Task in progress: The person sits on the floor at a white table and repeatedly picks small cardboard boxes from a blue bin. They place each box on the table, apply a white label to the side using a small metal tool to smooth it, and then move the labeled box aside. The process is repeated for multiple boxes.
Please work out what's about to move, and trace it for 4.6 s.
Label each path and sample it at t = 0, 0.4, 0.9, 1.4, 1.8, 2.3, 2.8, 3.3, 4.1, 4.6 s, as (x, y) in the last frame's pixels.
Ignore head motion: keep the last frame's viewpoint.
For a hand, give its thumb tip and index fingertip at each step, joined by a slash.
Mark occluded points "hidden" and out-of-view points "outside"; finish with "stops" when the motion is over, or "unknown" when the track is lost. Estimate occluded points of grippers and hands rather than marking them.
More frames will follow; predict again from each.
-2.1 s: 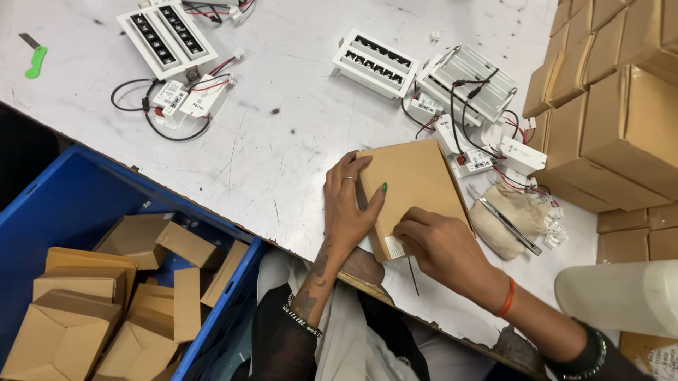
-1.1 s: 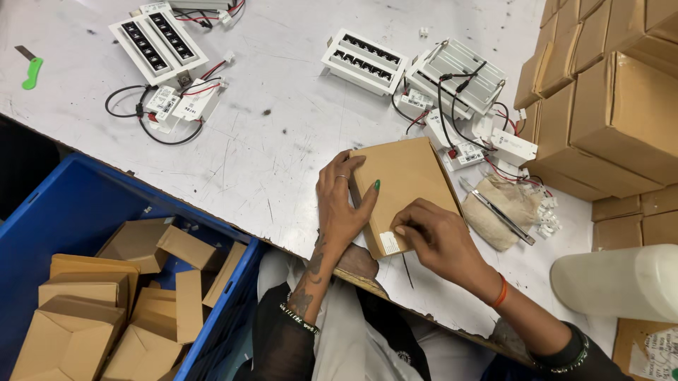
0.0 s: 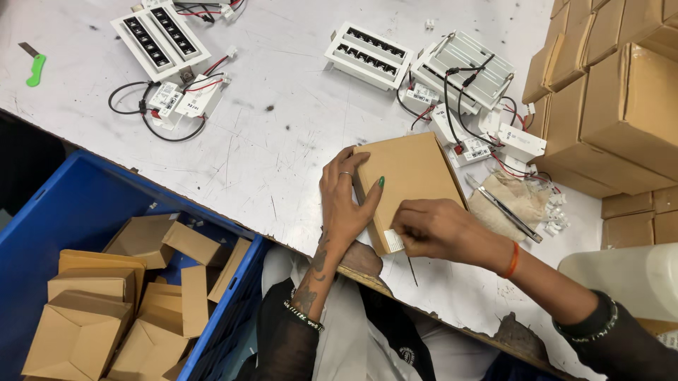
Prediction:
small brown cardboard box: (409, 190) (423, 186) (429, 189) (439, 186) (443, 188) (453, 195) (452, 191) (462, 191) (458, 195) (461, 208)
left hand: (380, 184)/(365, 155) (391, 181)/(375, 152) (396, 186)/(381, 157) (400, 182)/(384, 154) (403, 184)/(387, 155) (411, 189)/(397, 160) (409, 186)/(396, 156) (425, 185)/(411, 155) (414, 191)/(400, 162) (415, 201)/(401, 168)
right hand: (406, 239)/(400, 229) (415, 233)/(412, 228) (453, 241)/(457, 232) (429, 233)/(424, 227) (437, 242)/(434, 240) (453, 246)/(437, 237) (451, 248)/(451, 246) (482, 246)/(488, 236) (436, 246)/(431, 240) (453, 258)/(449, 252)

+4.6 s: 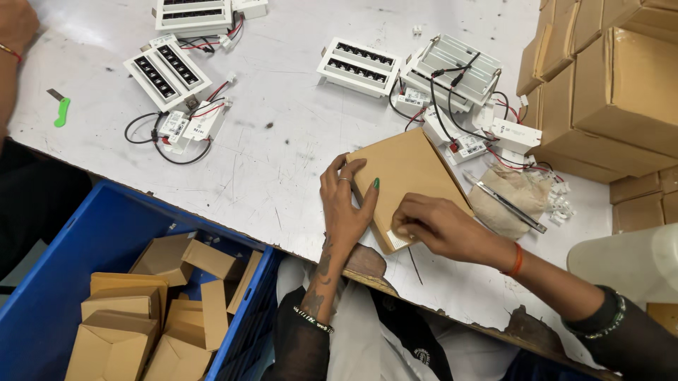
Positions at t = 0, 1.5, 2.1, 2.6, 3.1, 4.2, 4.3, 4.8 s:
small brown cardboard box: (409, 188) (398, 183) (368, 206) outside outside stops
left hand: (376, 187)/(361, 161) (378, 183)/(364, 160) (375, 248)/(331, 224) outside (399, 116)/(393, 96) (406, 163)/(407, 154) stops
right hand: (404, 230)/(402, 226) (444, 218)/(441, 214) (466, 208)/(446, 189) (501, 213)/(477, 204) (491, 200)/(483, 193) (483, 206)/(484, 169) (499, 192)/(520, 139) (526, 175)/(521, 152)

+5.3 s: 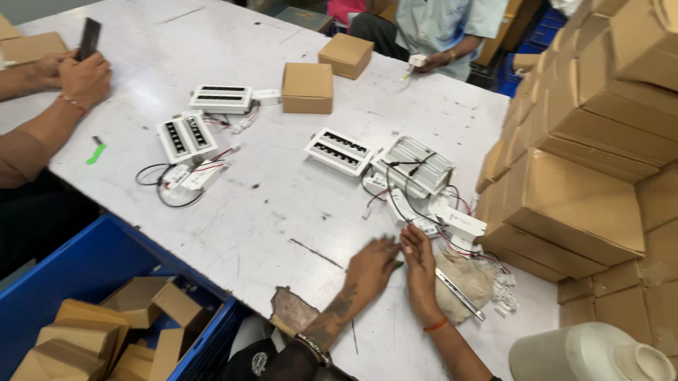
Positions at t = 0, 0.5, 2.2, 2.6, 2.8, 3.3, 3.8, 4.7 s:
small brown cardboard box: (155, 352) (155, 352) (172, 344) (167, 347) (164, 350) (120, 346) (162, 250) (337, 260)
left hand: (398, 261)/(399, 242) (378, 285)/(382, 276) (177, 374)/(131, 325) (162, 366)/(124, 323) (154, 365)/(114, 339) (80, 361)/(43, 351) (108, 297)/(72, 265) (312, 256)/(310, 234)
right hand: (407, 243)/(410, 222) (409, 247)/(408, 236) unknown

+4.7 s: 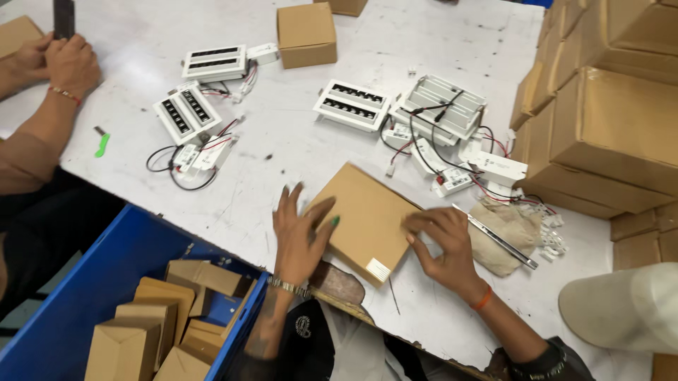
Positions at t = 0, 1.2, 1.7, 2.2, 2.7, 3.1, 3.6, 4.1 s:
small brown cardboard box: (362, 222) (382, 222) (382, 225) stops
left hand: (337, 223)/(332, 201) (346, 205)/(357, 184) stops
right hand: (412, 237)/(407, 223) (375, 264)/(364, 262) (362, 265)/(361, 262) (374, 269)/(366, 257) (365, 267)/(366, 263) (362, 272)/(369, 262) (366, 260)/(365, 255) (359, 266)/(359, 262)

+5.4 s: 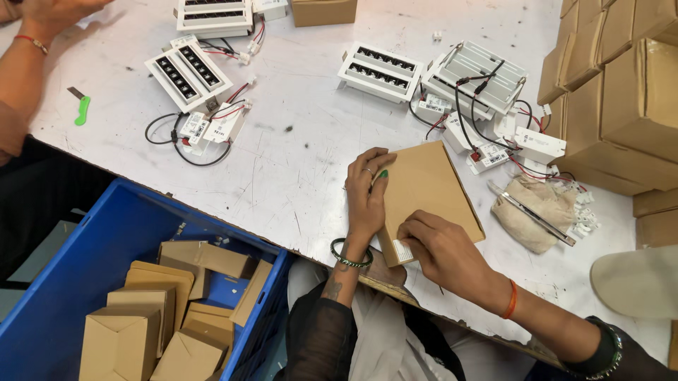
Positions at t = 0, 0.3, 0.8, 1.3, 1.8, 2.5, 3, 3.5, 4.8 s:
small brown cardboard box: (427, 200) (426, 202) (426, 202) (427, 201) (427, 203) (427, 203) (427, 202) (426, 202) (407, 196)
slim metal utility knife: (536, 217) (536, 217) (536, 217) (536, 217) (536, 217) (536, 217) (536, 217) (536, 217) (550, 177)
left hand: (385, 178)/(392, 159) (384, 177)/(391, 158) (384, 177)/(392, 158) (384, 178)/(393, 159) (383, 177)/(392, 159) (384, 177)/(392, 159) (384, 178)/(392, 159) (383, 178)/(392, 159) (429, 231)/(373, 177)
right hand: (406, 241)/(404, 238) (413, 244)/(409, 239) (407, 241)/(402, 235) (420, 245)/(402, 236) (402, 244)/(401, 239) (408, 241)/(405, 236) (417, 249)/(400, 237) (421, 236)/(419, 233) (536, 169)/(534, 164)

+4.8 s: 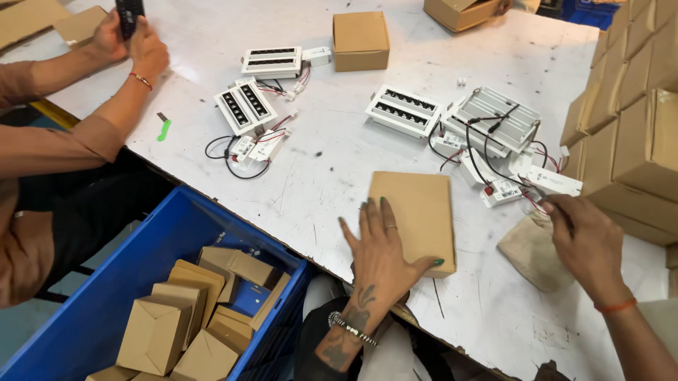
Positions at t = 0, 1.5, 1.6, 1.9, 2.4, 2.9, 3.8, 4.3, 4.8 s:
small brown cardboard box: (413, 222) (393, 262) (390, 266) (384, 273) (385, 272) (384, 275) (382, 276) (382, 272) (374, 264)
slim metal utility knife: (561, 217) (477, 212) (471, 210) (466, 222) (474, 222) stops
left hand: (433, 257)/(383, 201) (404, 209)/(411, 198) (404, 215)/(414, 204) (400, 219)/(410, 214) (397, 220)/(412, 212) (398, 213)/(402, 218) (395, 215)/(400, 219) (395, 213)/(399, 215) (380, 219)/(366, 193)
right hand: (546, 207)/(546, 203) (449, 199)/(444, 192) (445, 200)/(442, 194) (438, 214)/(437, 213) (430, 216)/(431, 216) (430, 219)/(431, 219) (429, 221)/(431, 223) (431, 211)/(433, 207) (435, 211)/(435, 210)

